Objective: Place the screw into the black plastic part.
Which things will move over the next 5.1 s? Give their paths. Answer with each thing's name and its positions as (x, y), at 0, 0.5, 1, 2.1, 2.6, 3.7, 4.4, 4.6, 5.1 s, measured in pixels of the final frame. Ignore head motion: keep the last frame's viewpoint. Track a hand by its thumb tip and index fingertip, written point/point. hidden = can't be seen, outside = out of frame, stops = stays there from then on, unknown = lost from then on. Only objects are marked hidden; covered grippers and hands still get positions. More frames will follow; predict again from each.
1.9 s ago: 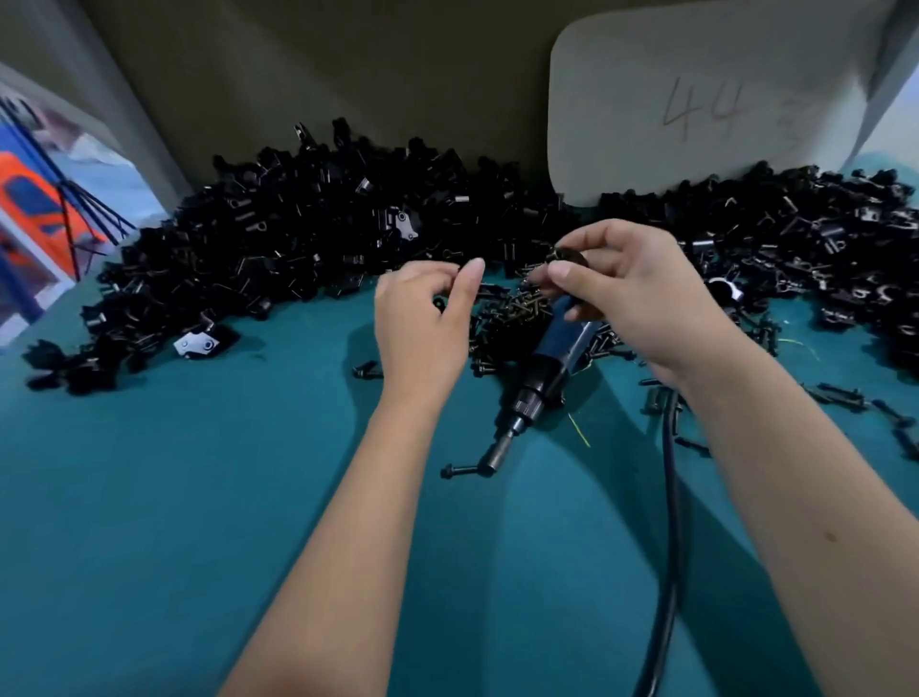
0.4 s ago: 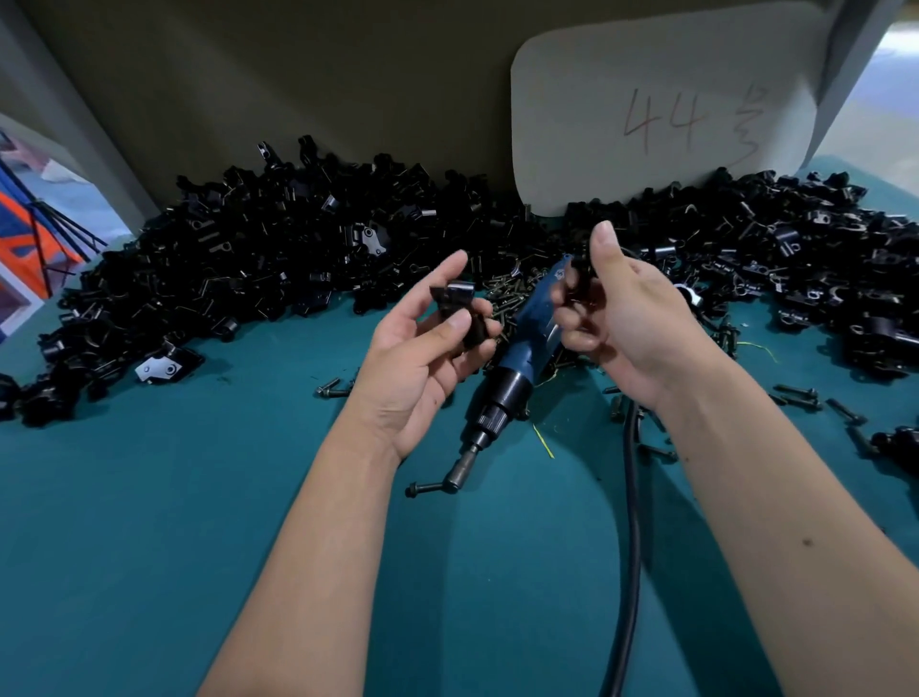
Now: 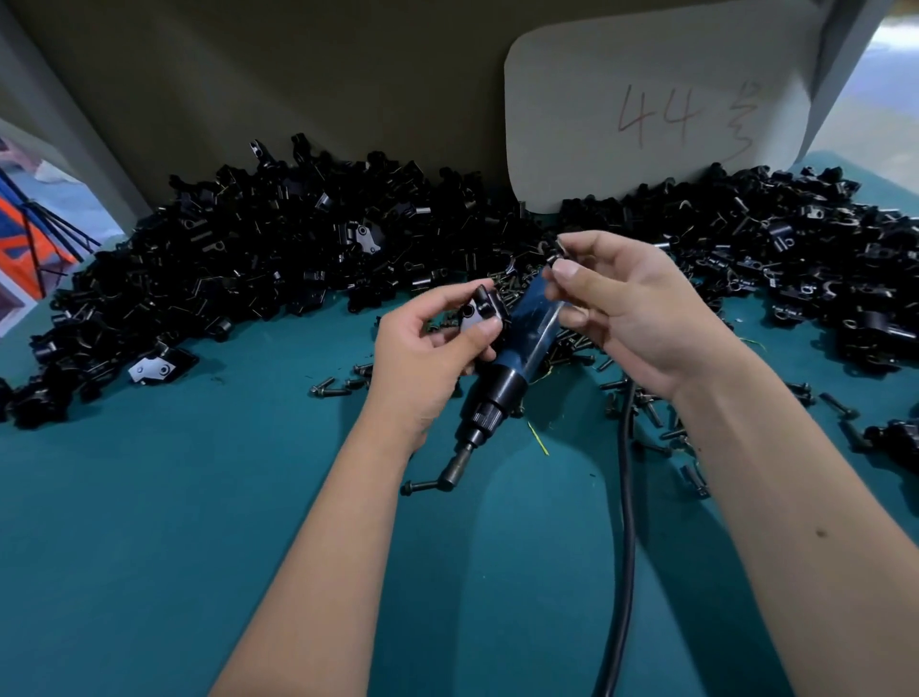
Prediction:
black plastic clamp bracket: (480, 312) (487, 310) (490, 312) (509, 319) (511, 306) (511, 304) (473, 327) stops
black plastic clamp half: (557, 259) (510, 299) (507, 294) (520, 315) (518, 290) (519, 291) (483, 301) (479, 298) (481, 312)
left hand: (495, 325)/(488, 284) (497, 326)/(491, 287) (499, 314)/(500, 295) (507, 311)/(499, 300) (520, 313)/(511, 295) (522, 314)/(513, 298) (467, 292)/(469, 304) stops
right hand: (552, 270)/(550, 254) (511, 326)/(513, 289) (516, 320)/(511, 286) (580, 273)/(551, 251) (563, 282)/(541, 271) (540, 292)/(527, 290) (608, 381)/(606, 377) (624, 368)/(614, 385) (588, 357)/(579, 353)

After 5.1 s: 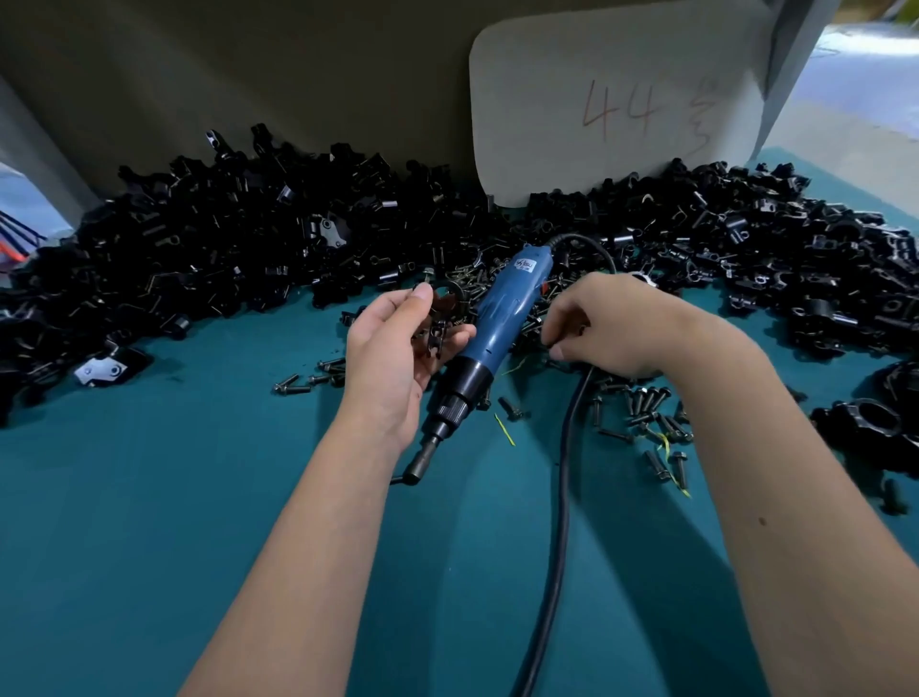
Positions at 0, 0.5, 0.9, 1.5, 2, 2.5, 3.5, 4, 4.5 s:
black plastic clamp bracket: (435, 325) (439, 316) (443, 304) (442, 309) (438, 323) (437, 320) (424, 323) (439, 295) (445, 301)
left hand: (432, 285)/(429, 302) (473, 312)/(446, 300) (478, 316)/(452, 297) (476, 328)/(452, 302) (455, 305)/(462, 287) (450, 305)/(451, 295) (431, 307)/(459, 313) (463, 304)/(440, 289) (452, 316)/(438, 295)
right hand: (553, 348)/(545, 345) (556, 333)/(537, 338) (484, 292)/(484, 284) (480, 290)/(475, 293) (440, 276)/(476, 285) (449, 268)/(456, 285) (463, 278)/(436, 285) (456, 270)/(480, 293) (461, 291)/(468, 298)

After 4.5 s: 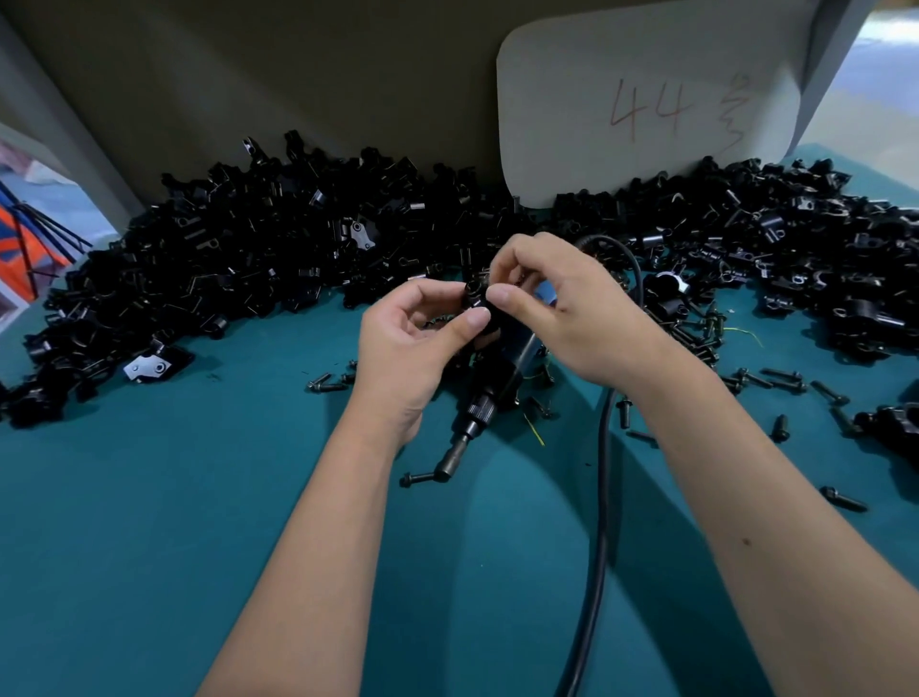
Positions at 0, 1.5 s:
black plastic clamp bracket: (477, 302) (415, 324)
black plastic clamp half: (482, 290) (423, 305)
left hand: (483, 317)/(470, 295) (401, 275)/(422, 294)
right hand: (492, 292)/(499, 299) (493, 322)/(571, 278)

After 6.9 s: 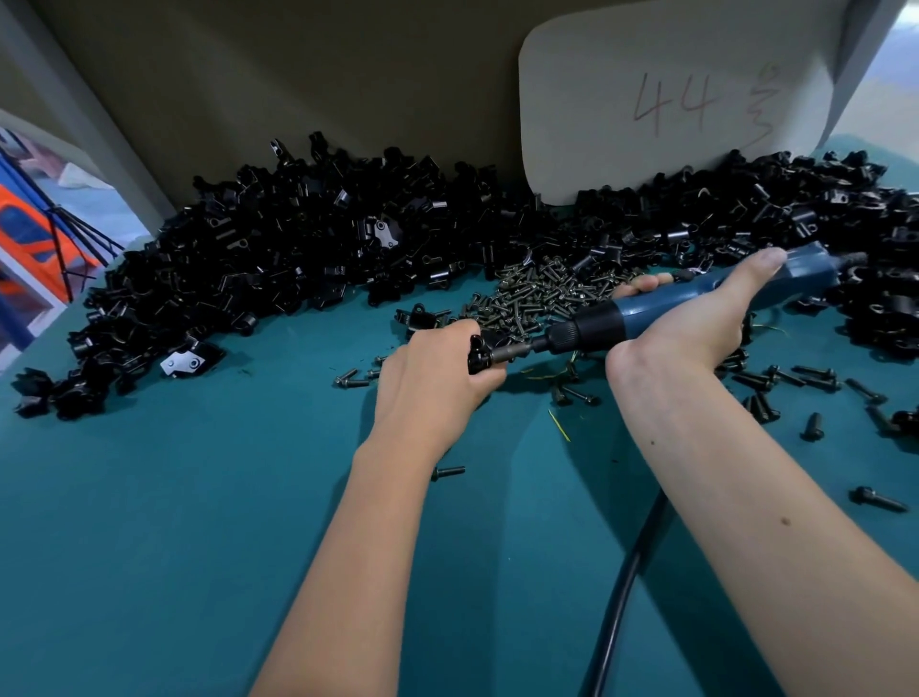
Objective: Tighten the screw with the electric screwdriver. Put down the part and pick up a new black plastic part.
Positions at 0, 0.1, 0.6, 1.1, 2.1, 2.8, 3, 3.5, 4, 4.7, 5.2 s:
blue electric screwdriver: (663, 306) (658, 308) (640, 294) (643, 300) (639, 302) (653, 290) (659, 269) (587, 299) (512, 343) stops
black plastic clamp bracket: (478, 354) (474, 350) (452, 358) (456, 350) (459, 346) (471, 339) (470, 343) (417, 340) (447, 324) hidden hidden
black plastic clamp half: hidden hidden hidden hidden hidden hidden hidden (421, 322) (454, 308) hidden hidden
left hand: (492, 363)/(466, 369) (485, 361)/(461, 367) (466, 361)/(441, 368) (472, 358)/(449, 368) (477, 353)/(450, 364) (493, 347)/(458, 357) (507, 350)/(472, 372) (410, 298)/(423, 331) (426, 278)/(436, 315) (648, 261)/(638, 327) outside
right hand: (763, 244)/(689, 272) (754, 246)/(682, 274) (718, 225)/(661, 246) (720, 240)/(656, 260) (720, 236)/(658, 261) (750, 220)/(675, 250) (766, 193)/(675, 222) (573, 270)/(601, 260) (550, 282)/(566, 308) (650, 291)/(651, 301) outside

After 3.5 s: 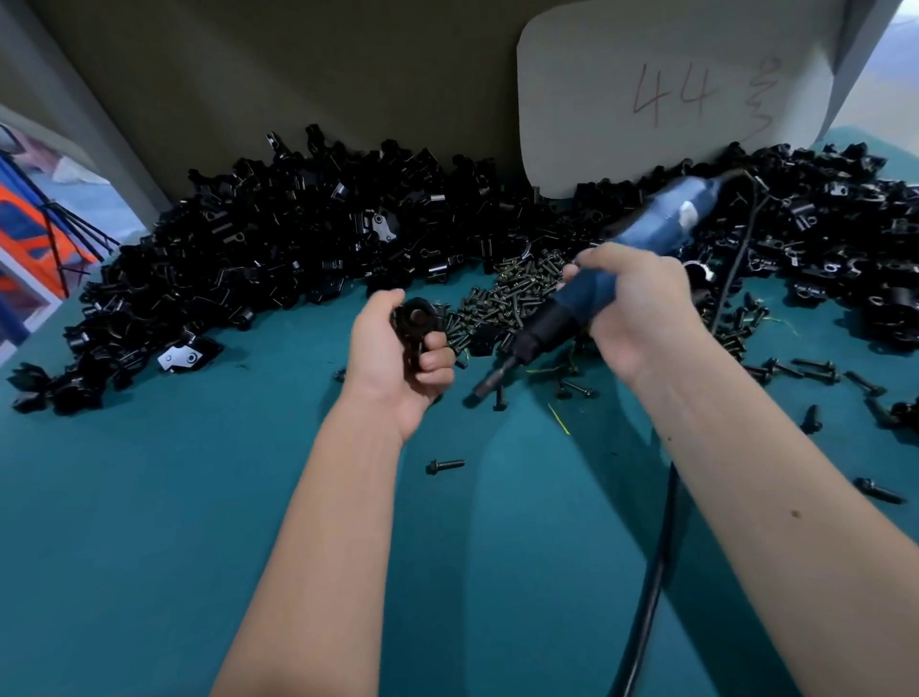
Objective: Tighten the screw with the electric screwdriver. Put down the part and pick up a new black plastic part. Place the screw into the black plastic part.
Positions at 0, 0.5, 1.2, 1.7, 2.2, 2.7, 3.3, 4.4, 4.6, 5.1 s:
blue electric screwdriver: (586, 292) (511, 337) stops
black plastic clamp bracket: (415, 333) (446, 317) hidden hidden hidden hidden hidden hidden hidden hidden
black plastic clamp half: (419, 315) (453, 301) hidden hidden hidden hidden hidden hidden hidden hidden
black plastic clamp bracket: (416, 314) (416, 314) (416, 314) (416, 314) (416, 314) (416, 314) (422, 310) (512, 288) (488, 276) (453, 266)
black plastic clamp half: hidden hidden hidden hidden hidden (792, 197) (542, 241) (560, 241) (561, 240) (546, 249)
left hand: (408, 291)/(421, 324) (424, 271)/(435, 308) (647, 252)/(637, 319) outside (847, 355)/(850, 368) (793, 358)/(852, 354) (451, 294)/(435, 306) (508, 319)/(519, 265) (472, 272)/(497, 246) (447, 284)/(443, 253)
right hand: (572, 262)/(600, 252) (549, 275)/(565, 301) (650, 283)/(650, 293) outside (889, 308)/(872, 300) (778, 198)/(771, 206) (526, 275)/(522, 227) (555, 264)/(554, 233) (554, 266)/(552, 222) (540, 268)/(549, 235)

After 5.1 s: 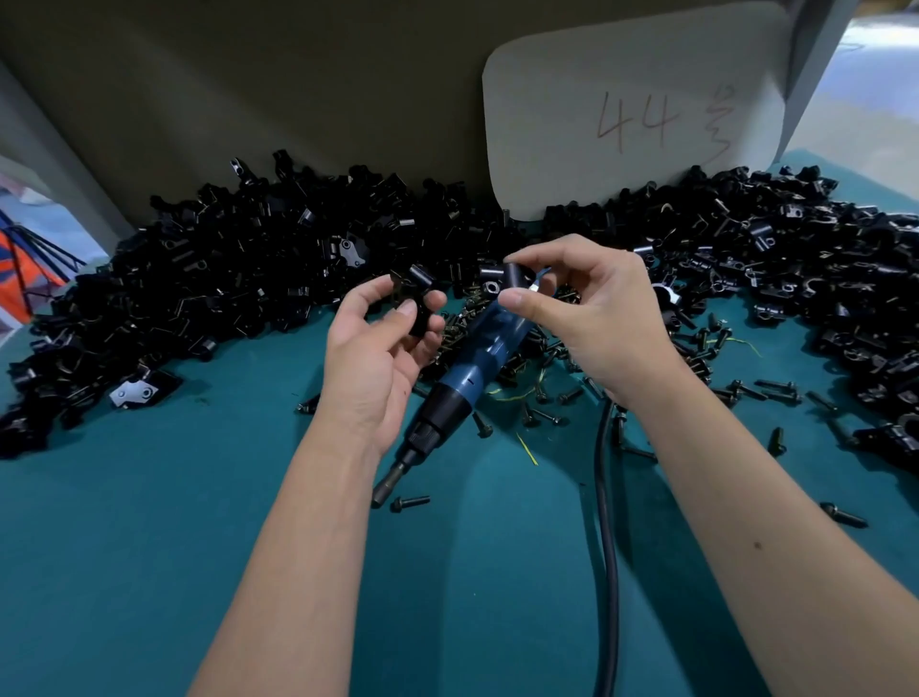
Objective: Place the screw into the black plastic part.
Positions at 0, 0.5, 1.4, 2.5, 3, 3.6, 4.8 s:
black plastic clamp bracket: (416, 295) (463, 310) (469, 321) (431, 324) (426, 323) (428, 321) (450, 338)
black plastic clamp half: (508, 277) (483, 285) (484, 296) (447, 298) (444, 300) (445, 300) (470, 323)
left hand: (411, 313)/(407, 281) (479, 322)/(470, 273) (477, 309)/(477, 295) (441, 297)/(437, 292) (436, 298)/(433, 293) (431, 301)/(428, 294) (456, 310)/(467, 311)
right hand: (503, 297)/(511, 263) (496, 310)/(494, 278) (495, 323)/(491, 290) (517, 423)/(545, 415) (546, 435)/(563, 421) (494, 409)/(523, 408) (505, 322)/(510, 316)

